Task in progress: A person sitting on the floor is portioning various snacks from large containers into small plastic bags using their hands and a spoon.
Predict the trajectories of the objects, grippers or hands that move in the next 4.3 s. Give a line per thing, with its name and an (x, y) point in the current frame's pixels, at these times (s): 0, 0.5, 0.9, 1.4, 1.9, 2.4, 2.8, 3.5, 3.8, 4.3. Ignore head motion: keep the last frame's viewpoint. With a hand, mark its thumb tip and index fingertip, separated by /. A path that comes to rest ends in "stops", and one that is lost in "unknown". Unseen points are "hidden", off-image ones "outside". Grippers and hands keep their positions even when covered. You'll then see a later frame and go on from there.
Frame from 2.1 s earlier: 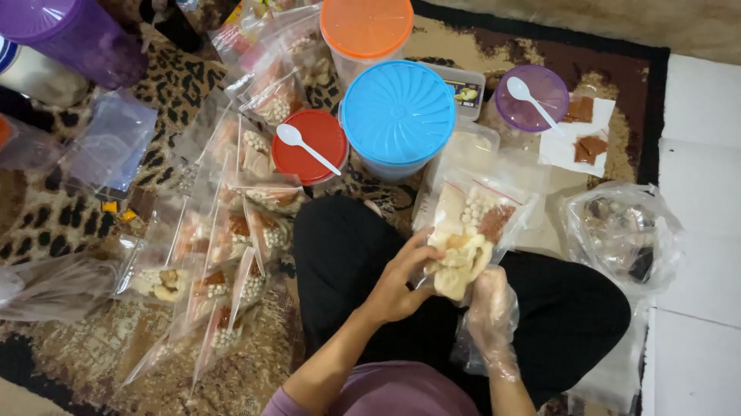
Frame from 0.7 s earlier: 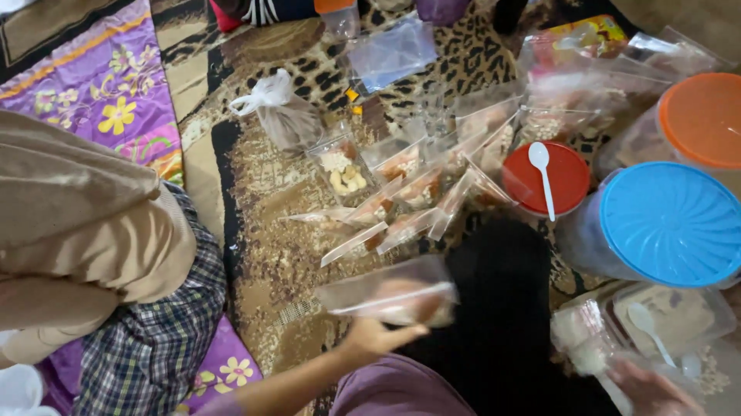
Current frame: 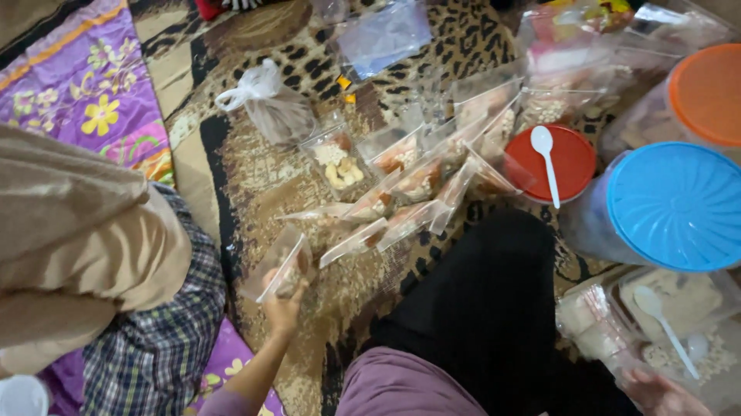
clear zip bag of assorted snacks: (281, 269) (342, 321) (369, 278) (367, 268) (369, 268) (368, 271) (370, 260) stops
left hand: (306, 282)/(282, 270) (349, 325)/(344, 307) (386, 282)/(376, 263) (377, 278)/(363, 280) (386, 275)/(364, 276) (376, 294)/(354, 287) (447, 305)/(448, 308) (586, 325)/(602, 299) (588, 307)/(599, 312) (590, 321)/(589, 301)
right hand: (654, 372)/(630, 369) (650, 376)/(629, 365) (634, 380)/(610, 375) (599, 365)/(580, 361) (595, 361)/(577, 359) (597, 364)/(579, 361) (643, 381)/(621, 371) outside/(708, 401) outside/(708, 395) outside/(685, 376)

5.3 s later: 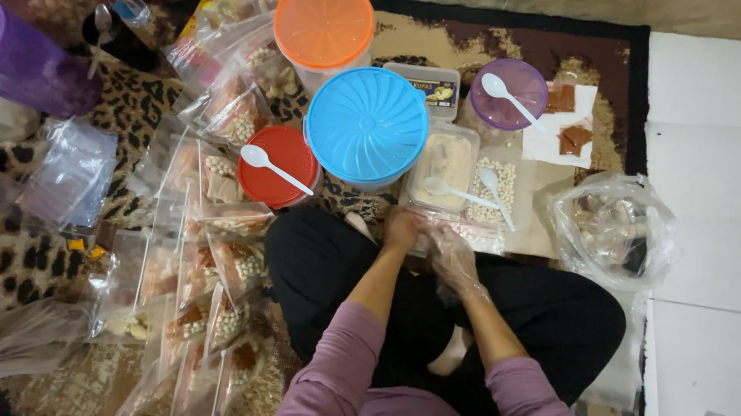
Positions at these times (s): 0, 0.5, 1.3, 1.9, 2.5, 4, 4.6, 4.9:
small clear zip bag: (426, 235) (419, 238) (434, 333) (436, 344) (439, 348) (439, 347) (432, 334) (431, 316)
left hand: (420, 225)/(414, 225) (402, 207)/(406, 207) (412, 311)/(426, 324) (425, 337)/(429, 334) (427, 341)/(431, 339) (427, 341)/(431, 340) (429, 322)/(427, 328) (424, 317)/(422, 322)
right hand: (433, 244)/(424, 228) (426, 250)/(430, 238) (429, 323)/(433, 331) (428, 340)/(434, 340) (430, 348)/(436, 343) (430, 348)/(438, 344) (426, 332)/(432, 320) (431, 317)/(427, 320)

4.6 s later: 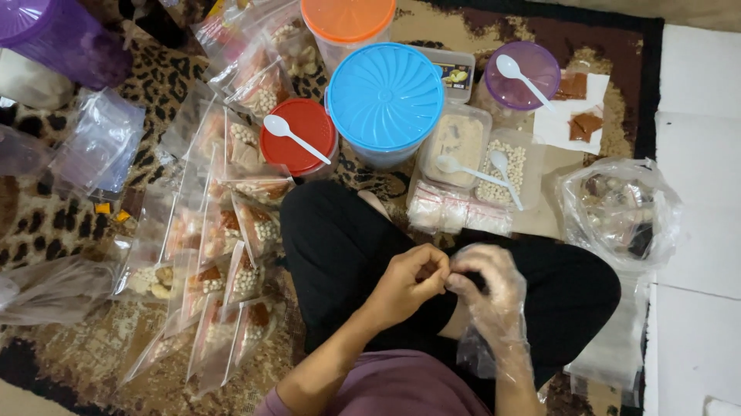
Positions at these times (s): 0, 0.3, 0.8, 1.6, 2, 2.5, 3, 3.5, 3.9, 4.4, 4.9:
small clear zip bag: (450, 281) (451, 264) (456, 263) (458, 272) (457, 273) (458, 275) (456, 274) (455, 272) (445, 282) (449, 275) (455, 252)
left hand: (448, 271)/(446, 277) (443, 268)/(441, 271) (450, 266)/(450, 269) (451, 268)/(451, 273) (453, 270)/(451, 274) (455, 276)/(451, 275) (453, 274)/(451, 274) (445, 270)/(444, 272) (463, 308)/(472, 247) (460, 298)/(468, 259) (461, 269)/(471, 244)
right hand: (447, 275)/(451, 268) (451, 264)/(446, 267) (453, 268)/(449, 272) (458, 271)/(454, 277) (457, 273)/(453, 275) (455, 275)/(452, 280) (459, 277)/(450, 273) (460, 265)/(463, 275) (465, 284)/(468, 293) (461, 268)/(476, 263) (457, 253)/(479, 233)

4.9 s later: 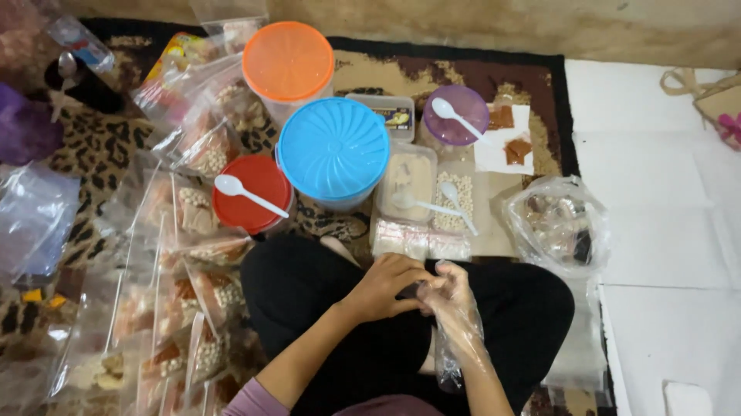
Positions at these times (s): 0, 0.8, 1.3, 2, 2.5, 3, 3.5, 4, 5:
small clear zip bag: (419, 290) (407, 234) (409, 236) (402, 232) (406, 233) (409, 237) stops
left hand: (428, 307)/(433, 281) (399, 216)/(402, 202) (404, 219)/(403, 203) (389, 209)/(383, 193) (400, 213)/(391, 194) (403, 215)/(400, 206) (397, 213)/(407, 216) (405, 230)/(414, 235) (417, 237)/(424, 231)
right hand: (422, 290)/(439, 268) (432, 209)/(438, 202) (483, 204)/(493, 213) (454, 218)/(452, 227) (489, 232)/(486, 216) (485, 216)/(487, 211) (477, 226)/(485, 216) (411, 229)/(407, 219) (422, 221)/(423, 229)

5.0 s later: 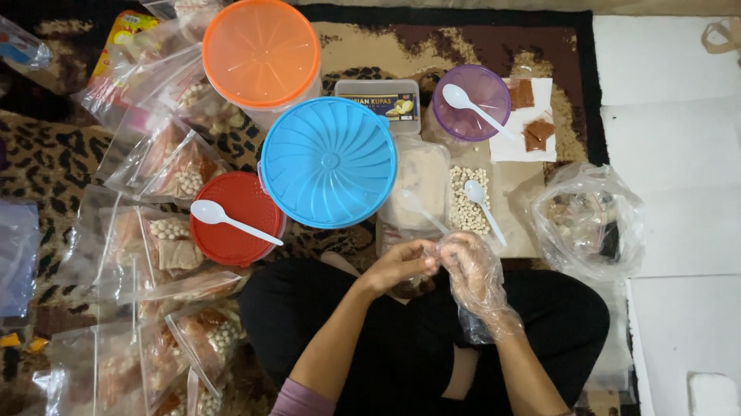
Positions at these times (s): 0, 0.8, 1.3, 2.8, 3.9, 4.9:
white plastic spoon: (482, 205) (482, 205) (482, 205) (490, 202) (497, 212) (496, 210)
left hand: (434, 261)/(440, 250) (437, 266)/(443, 259) (438, 264)/(442, 253) (434, 256)/(439, 251) (438, 258)/(429, 228) (437, 257)/(428, 230)
right hand: (443, 252)/(443, 259) (426, 268)/(437, 267) (433, 266)/(442, 265) (474, 233)/(481, 227) (516, 221)/(513, 218) (531, 223)/(527, 217)

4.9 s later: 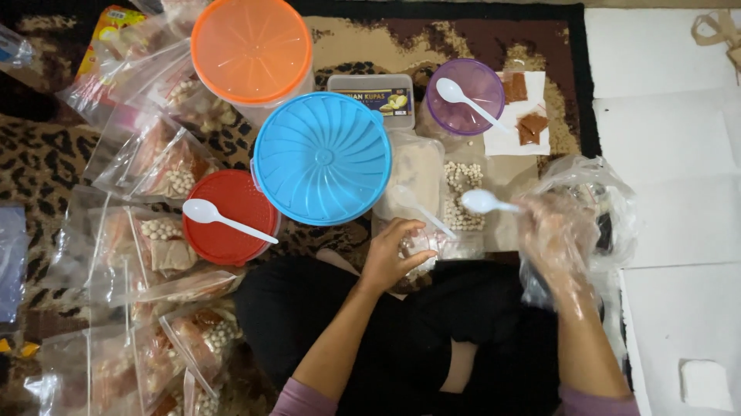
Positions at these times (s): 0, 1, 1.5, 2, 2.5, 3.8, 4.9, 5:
white plastic spoon: (491, 203) (485, 214) (458, 236) (481, 214) (466, 208) (437, 241) (432, 233) (434, 231)
left hand: (433, 252)/(424, 225) (432, 250)/(423, 224) (434, 252)/(424, 224) (432, 250)/(420, 220) (423, 236)/(413, 214) (436, 254)/(426, 224) (410, 228)/(415, 229) (407, 224)/(413, 228)
right hand: (526, 215)/(522, 210) (507, 217)/(501, 213) (488, 243)/(479, 227) (513, 220)/(509, 215) (480, 216)/(495, 204) (473, 245)/(459, 239) (483, 248)/(469, 244) (484, 246)/(470, 241)

